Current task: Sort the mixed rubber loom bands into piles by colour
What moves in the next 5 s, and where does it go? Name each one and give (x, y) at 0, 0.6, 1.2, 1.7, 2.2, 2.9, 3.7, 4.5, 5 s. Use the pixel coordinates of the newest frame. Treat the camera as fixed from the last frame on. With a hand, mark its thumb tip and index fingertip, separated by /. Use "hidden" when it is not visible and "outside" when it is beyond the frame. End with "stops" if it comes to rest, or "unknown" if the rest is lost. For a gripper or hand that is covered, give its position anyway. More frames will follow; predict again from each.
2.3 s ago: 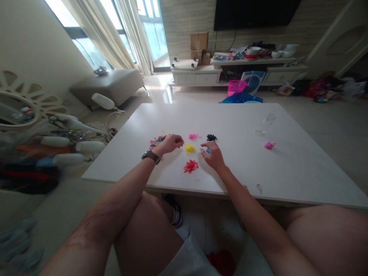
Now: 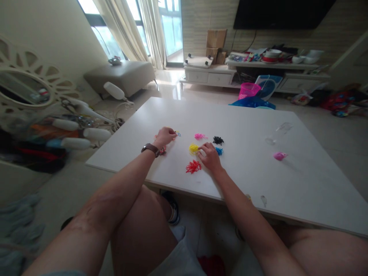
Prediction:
left hand: (176, 137)/(175, 138) (164, 142)/(163, 142) (166, 141)/(164, 139) (163, 143)/(166, 141) (163, 143)/(165, 141) (165, 145)/(168, 141) (166, 142)/(167, 138) (191, 146)/(192, 139) (194, 147)/(195, 140)

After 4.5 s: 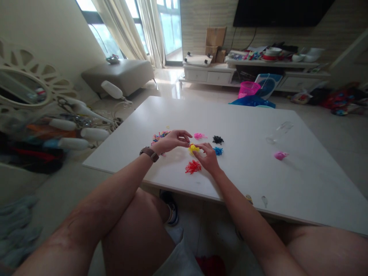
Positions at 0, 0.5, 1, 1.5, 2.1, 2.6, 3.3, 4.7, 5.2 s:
black loom band: hidden hidden (189, 139) (182, 127) (193, 140) (196, 145) (199, 152) (221, 143) (222, 140)
red loom band: hidden hidden hidden hidden (195, 143) (195, 160) hidden hidden hidden
left hand: (190, 146)/(191, 139) (194, 147)/(195, 140) (189, 143)/(189, 136) (182, 130)/(179, 124) (194, 146)/(195, 140) (197, 152)/(198, 145) (199, 156)/(200, 150) (197, 148)/(196, 144) (200, 148)/(198, 144)
right hand: (193, 151)/(193, 148) (197, 148)/(196, 150) (198, 149)/(196, 150) (176, 138)/(175, 138) (195, 144)/(196, 141) (196, 160)/(196, 160) (199, 155)/(198, 156) (221, 143)/(220, 145) (224, 140)/(222, 141)

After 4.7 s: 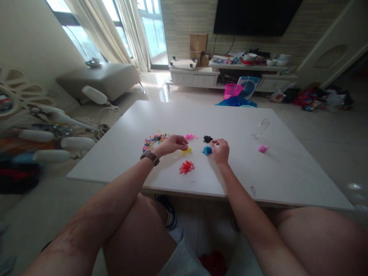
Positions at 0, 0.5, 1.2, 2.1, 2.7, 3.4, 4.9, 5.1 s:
blue loom band: hidden hidden (198, 150) (207, 148) hidden hidden hidden hidden
left hand: (189, 149)/(188, 146) (192, 149)/(189, 145) (198, 150)/(196, 147) (190, 143)/(189, 141) (186, 140)/(186, 138) (152, 134)/(151, 132) (154, 150)/(155, 148) (154, 148)/(154, 145)
right hand: (211, 142)/(210, 144) (213, 139)/(212, 141) (198, 153)/(198, 154) (208, 151)/(207, 150) (203, 152)/(202, 150) (205, 150)/(205, 148) stops

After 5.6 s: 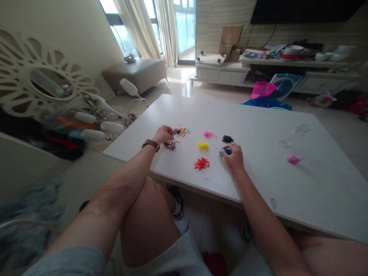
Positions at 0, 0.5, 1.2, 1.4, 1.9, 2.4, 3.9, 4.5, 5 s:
black loom band: hidden hidden hidden (201, 141) (205, 143) (207, 144) (217, 137) (229, 138) hidden
red loom band: hidden hidden hidden hidden hidden (205, 143) (205, 142) (203, 158) hidden
left hand: (173, 139)/(174, 136) (174, 138)/(176, 136) (196, 144)/(195, 138) (201, 145)/(200, 141) (204, 145)/(206, 143) (204, 146)/(206, 142) (205, 143)/(205, 140) (203, 158)/(204, 154) (204, 157)/(204, 158)
right hand: (223, 149)/(223, 150) (223, 149)/(223, 150) (216, 145)/(215, 146) (208, 141)/(207, 143) (206, 145)/(205, 145) (206, 145)/(206, 145) (220, 139)/(218, 140) (230, 138)/(229, 139) (231, 138)/(231, 138)

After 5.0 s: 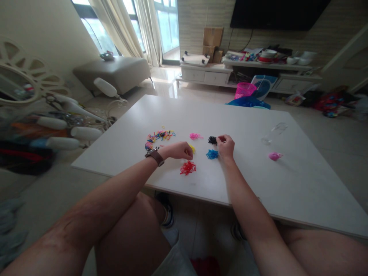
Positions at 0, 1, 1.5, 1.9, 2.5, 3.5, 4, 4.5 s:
left hand: (191, 161)/(192, 161) (159, 133)/(159, 133) (151, 141)/(149, 140) (152, 149)/(149, 146) (151, 144)/(150, 143) (154, 145)/(156, 141) (160, 145)/(158, 141) (179, 142)/(176, 142)
right hand: (218, 138)/(218, 139) (221, 139)/(220, 139) (221, 139)/(220, 139) (221, 139)/(220, 139) (220, 139)/(220, 139) (220, 139)/(219, 139) (220, 139)/(219, 139) (210, 141)/(209, 142)

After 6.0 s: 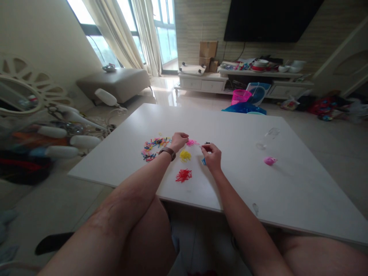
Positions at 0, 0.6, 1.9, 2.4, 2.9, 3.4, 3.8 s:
black loom band: hidden (201, 147) (205, 144) (214, 144) hidden hidden hidden
left hand: (189, 141)/(189, 138) (200, 149)/(202, 147) (190, 148)/(193, 149) (193, 151)/(197, 151) (179, 139)/(182, 139) (161, 145)/(161, 145) (167, 149)/(168, 147)
right hand: (202, 147)/(201, 148) (202, 147)/(201, 147) (205, 145)/(206, 146) (215, 143)/(215, 144) (213, 146)/(213, 144) (216, 144)/(218, 144) (217, 145)/(218, 144)

